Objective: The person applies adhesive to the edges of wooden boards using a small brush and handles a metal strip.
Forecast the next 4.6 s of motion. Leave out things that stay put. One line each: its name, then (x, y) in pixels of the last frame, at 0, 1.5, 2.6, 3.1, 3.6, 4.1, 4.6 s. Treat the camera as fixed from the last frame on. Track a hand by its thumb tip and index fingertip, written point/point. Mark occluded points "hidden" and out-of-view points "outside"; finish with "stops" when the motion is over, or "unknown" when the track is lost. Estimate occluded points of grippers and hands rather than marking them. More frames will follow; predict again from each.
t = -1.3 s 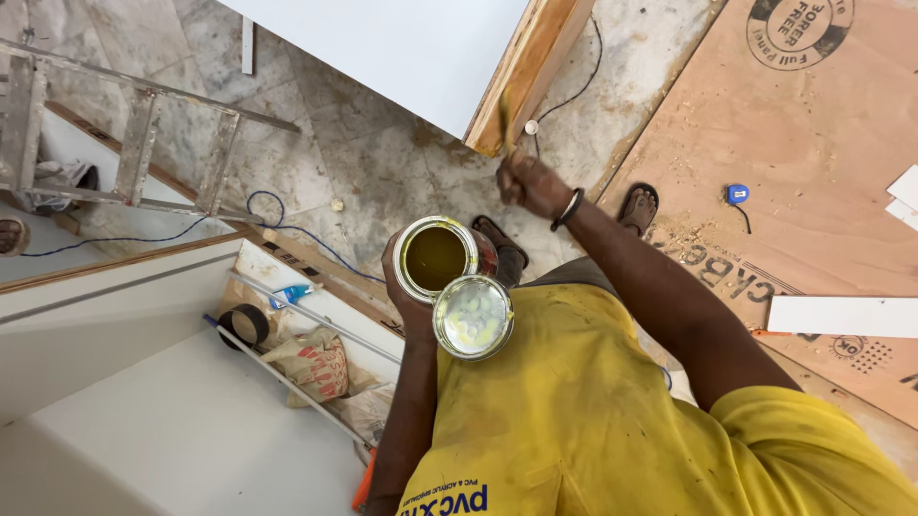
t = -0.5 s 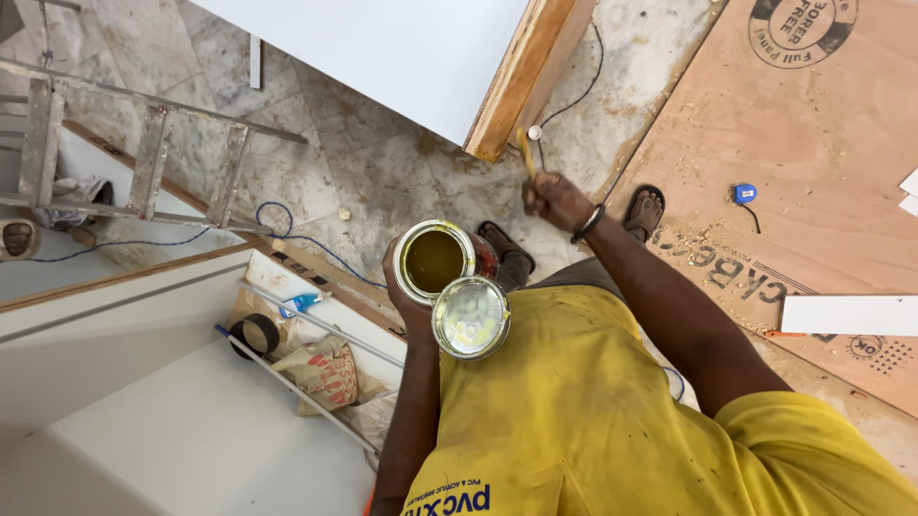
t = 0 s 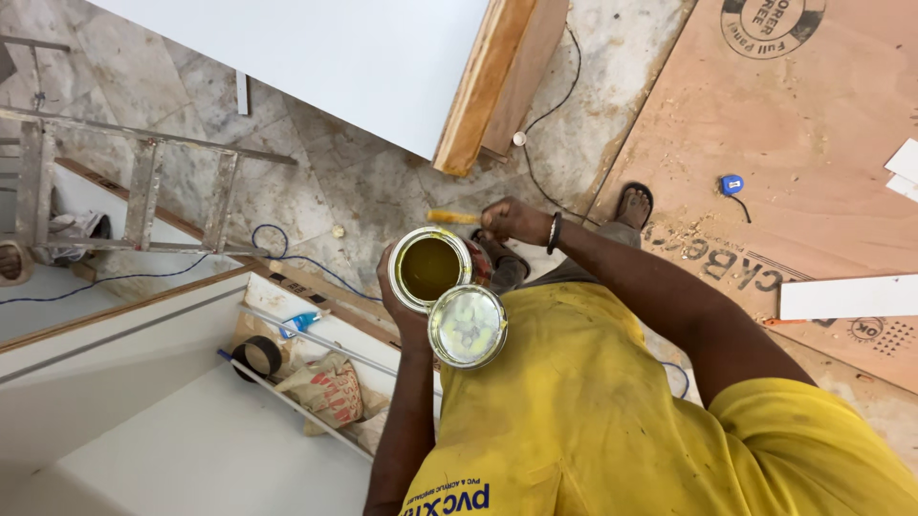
open adhesive tin with attached lid: (430, 268) outside outside outside (652, 49) (654, 32) (666, 21)
thin wooden glue applicator stick: (459, 218) outside outside outside outside outside outside
left hand: (460, 283)/(396, 246) outside outside outside/(630, 26) (698, 16)/(598, 69) outside/(603, 56) outside/(610, 45)
right hand: (484, 219)/(492, 238) outside outside outside outside outside outside

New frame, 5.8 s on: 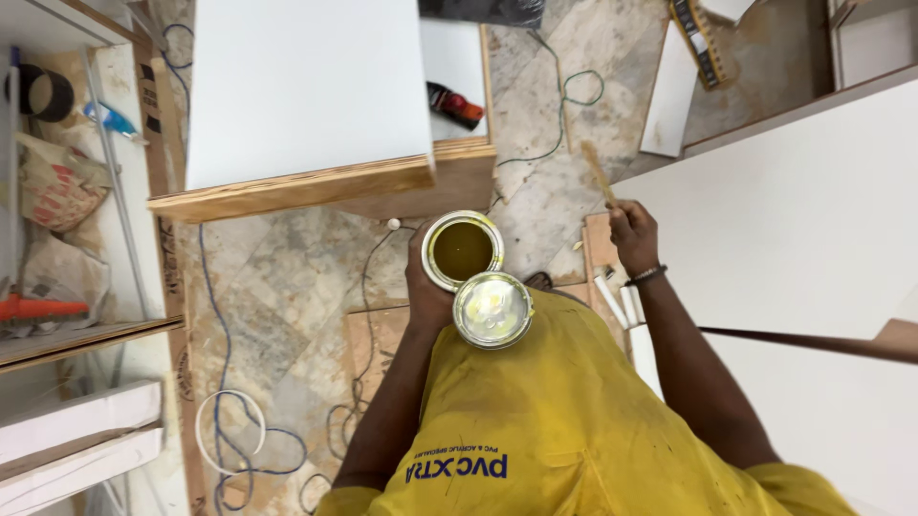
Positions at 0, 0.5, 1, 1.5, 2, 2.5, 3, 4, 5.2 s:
open adhesive tin with attached lid: (462, 251) (670, 116) outside outside outside outside outside stops
thin wooden glue applicator stick: (601, 179) (755, 142) outside outside outside outside outside outside outside
left hand: (491, 274)/(436, 221) (675, 164)/(643, 84) outside outside outside outside outside outside outside
right hand: (612, 210)/(608, 210) (724, 180)/(701, 190) outside outside outside outside outside outside outside

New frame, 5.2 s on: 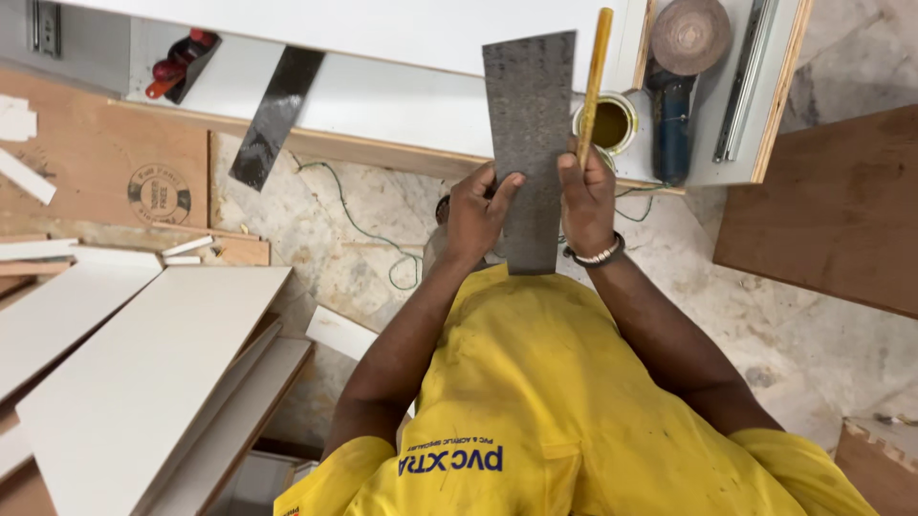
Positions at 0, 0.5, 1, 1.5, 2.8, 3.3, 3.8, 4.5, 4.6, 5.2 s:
thin wooden glue applicator stick: (594, 89) outside (608, 179) (724, 70) (712, 50) (654, 90) (651, 98) (638, 111) (638, 110) (613, 121)
wide grey strip: (531, 151) (781, 142) (569, 230) (608, 134) (477, 120) (499, 120) (506, 143) (519, 147) (515, 150) (518, 157)
left hand: (521, 180)/(501, 195) (517, 254)/(520, 259) (560, 156)/(553, 151) (545, 242)/(522, 241) (466, 167)/(462, 150) (490, 160)/(495, 161) (496, 174)/(494, 166) (500, 174)/(498, 162) (499, 177)/(499, 167) (497, 185)/(499, 175)
right hand: (567, 156)/(561, 163) (799, 168)/(797, 161) (593, 221)/(584, 219) (641, 135)/(646, 137) (704, 109)/(705, 86) (705, 106)/(685, 95) (705, 97)/(695, 76) (686, 99)/(677, 85) (687, 103)/(677, 89) (640, 117)/(637, 114)

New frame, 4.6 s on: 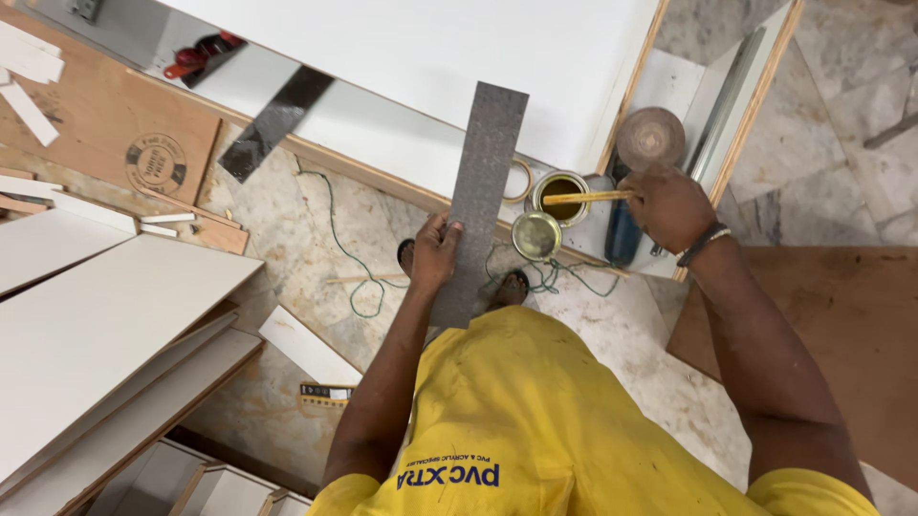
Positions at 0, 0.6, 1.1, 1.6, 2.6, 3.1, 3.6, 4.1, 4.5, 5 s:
thin wooden glue applicator stick: (588, 196) (572, 201) (598, 221) (592, 218) (579, 225) (598, 204) (578, 160) (565, 190) (568, 185) (541, 211)
wide grey strip: (478, 205) (479, 211) (498, 210) (493, 215) (499, 220) (502, 220) (514, 223) (506, 233) (508, 233) (490, 248)
left hand: (459, 225)/(462, 217) (455, 232)/(460, 223) (479, 225)/(479, 222) (478, 229)/(476, 228) (481, 232)/(480, 233) (479, 229)/(481, 229) (489, 238)/(493, 237) (489, 254)/(491, 247) (494, 247)/(501, 220) (479, 266)/(489, 229)
right hand: (628, 201)/(623, 187) (595, 203)/(594, 200) (616, 257)/(612, 253) (607, 250)/(582, 261) (601, 249)/(582, 256) (608, 238)/(586, 237) (596, 206)/(597, 184) (587, 224)/(587, 198) (596, 225)/(587, 206) (577, 241)/(555, 244)

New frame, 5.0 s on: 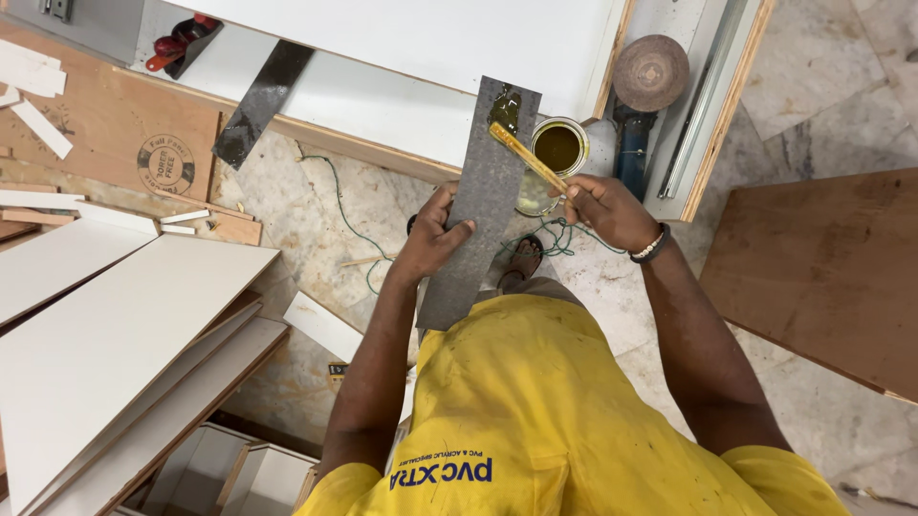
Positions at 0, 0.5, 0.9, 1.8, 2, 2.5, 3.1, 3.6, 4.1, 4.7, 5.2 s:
thin wooden glue applicator stick: (531, 159) (537, 183) (505, 140) (433, 206) (462, 149) (492, 144) (507, 148) (490, 157) (552, 107) (532, 110) (518, 124)
wide grey strip: (480, 204) (480, 196) (435, 219) (370, 250) (415, 246) (449, 221) (437, 217) (424, 221) (428, 227) stops
left hand: (470, 223)/(477, 184) (472, 192)/(477, 164) (424, 216)/(431, 184) (360, 241)/(363, 210) (408, 240)/(412, 214) (436, 220)/(443, 191) (429, 211)/(435, 180) (416, 215)/(422, 186) (419, 219)/(424, 188) (424, 224)/(428, 190) (428, 220)/(432, 185)
right hand: (570, 187)/(550, 194) (576, 215)/(559, 208) (534, 196)/(538, 166) (476, 249)/(474, 235) (512, 197)/(507, 179) (537, 203)/(533, 179) (551, 192)/(546, 182) (542, 192)/(538, 190) (580, 175)/(578, 162) (573, 169)/(570, 152) (561, 173)/(560, 159)

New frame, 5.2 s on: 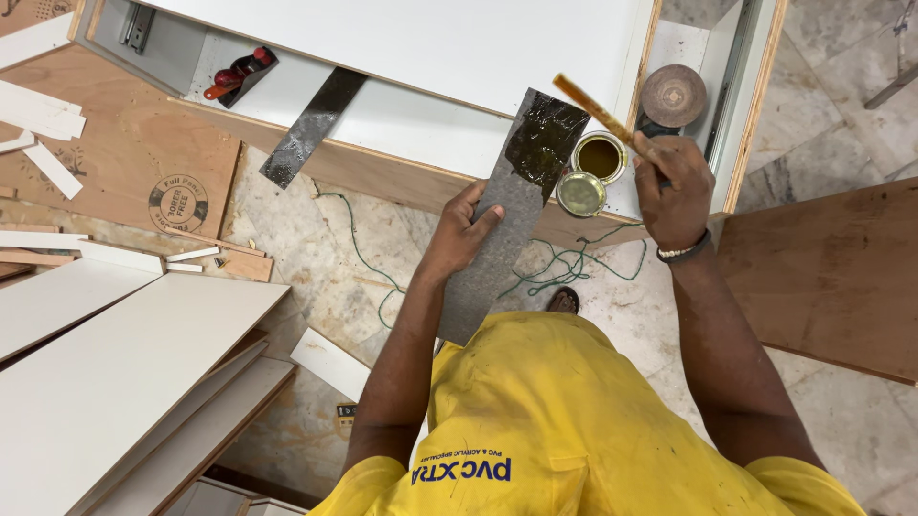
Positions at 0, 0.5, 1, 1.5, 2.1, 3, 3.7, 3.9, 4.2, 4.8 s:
thin wooden glue applicator stick: (597, 112) (604, 107) (605, 117) (616, 109) (608, 120) (592, 147) (594, 135) (601, 127) (586, 137) (563, 168)
wide grey strip: (506, 216) (508, 218) (509, 223) (517, 228) (517, 227) (518, 231) (516, 232) (516, 228) (517, 239) (513, 230)
left hand: (503, 208)/(503, 178) (504, 211)/(504, 180) (507, 216)/(510, 187) (512, 221)/(518, 189) (515, 220)/(520, 192) (516, 224)/(522, 196) (515, 225)/(521, 198) (512, 219)/(515, 192) (516, 229)/(524, 202) (511, 224)/(515, 199)
right hand: (635, 155)/(638, 139) (643, 152)/(645, 135) (643, 159)/(647, 146) (654, 152)/(655, 141) (645, 159)/(645, 145) (637, 178)/(635, 162) (642, 164)/(643, 158) (643, 164)/(642, 161) (629, 165)/(626, 157) (598, 210)/(591, 202)

